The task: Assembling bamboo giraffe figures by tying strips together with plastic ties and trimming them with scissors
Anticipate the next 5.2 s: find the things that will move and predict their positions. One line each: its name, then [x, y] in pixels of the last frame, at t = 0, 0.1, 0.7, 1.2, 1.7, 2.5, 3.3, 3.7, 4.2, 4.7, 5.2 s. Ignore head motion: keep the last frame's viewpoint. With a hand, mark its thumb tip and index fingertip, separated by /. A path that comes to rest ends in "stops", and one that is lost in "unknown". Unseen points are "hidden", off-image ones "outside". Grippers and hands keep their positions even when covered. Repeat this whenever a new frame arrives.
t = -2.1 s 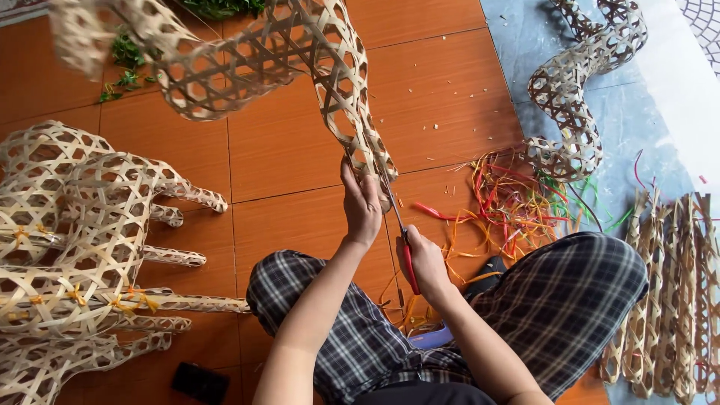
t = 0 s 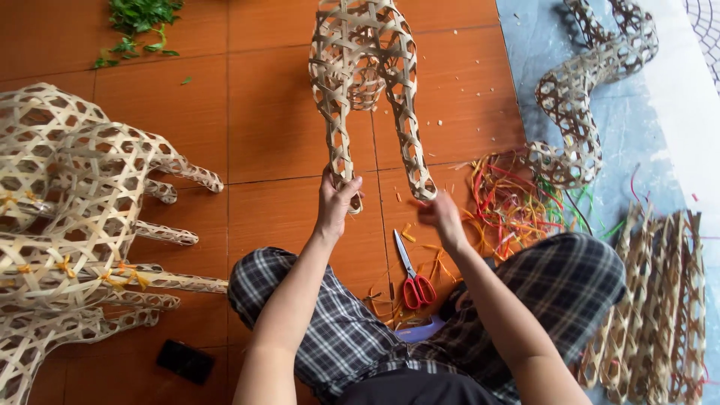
woven bamboo giraffe figure: [360, 45] [358, 59] [322, 47] [342, 47] [347, 47] [341, 39] [377, 96] [390, 103] [383, 113] [296, 130] [259, 121]
red-handled scissors: [412, 277] [412, 277] [407, 265] [393, 248] [421, 225] [429, 229] [415, 292] [415, 292] [415, 292] [415, 292] [417, 281]
left hand: [360, 175]/[340, 157] [359, 173]/[338, 156] [340, 164]/[330, 151] [347, 164]/[336, 148] [347, 163]/[332, 151] [348, 158]/[331, 145] [369, 205]/[345, 189] [396, 215]/[384, 210] [303, 153]/[318, 156] [291, 145]/[287, 141] [253, 150]/[245, 144]
right hand: [437, 200]/[424, 195] [420, 243]/[420, 240] [417, 277]/[415, 269] [388, 258]/[389, 252] [441, 217]/[401, 225] [417, 236]/[426, 234] [405, 217]/[408, 194] [391, 205]/[410, 171] [382, 238]/[398, 206] [394, 248]/[398, 218] [399, 303]/[408, 308]

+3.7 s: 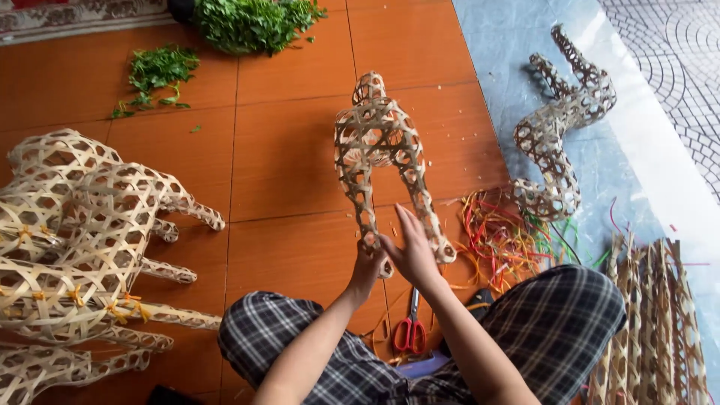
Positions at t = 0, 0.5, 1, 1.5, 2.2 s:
woven bamboo giraffe figure: [379, 141] [374, 150] [292, 165] [258, 158] [292, 153]
red-handled scissors: [412, 322] [412, 322] [412, 322] [413, 311] [409, 264]
left hand: [389, 245]/[377, 240] [299, 187]/[314, 189] [287, 180]/[285, 176] [252, 185]/[245, 179] [274, 176]/[269, 163]
right hand: [383, 234]/[400, 202] [376, 268]/[390, 236] [388, 278]/[392, 248] [396, 336]/[406, 340] [404, 278]/[407, 267]

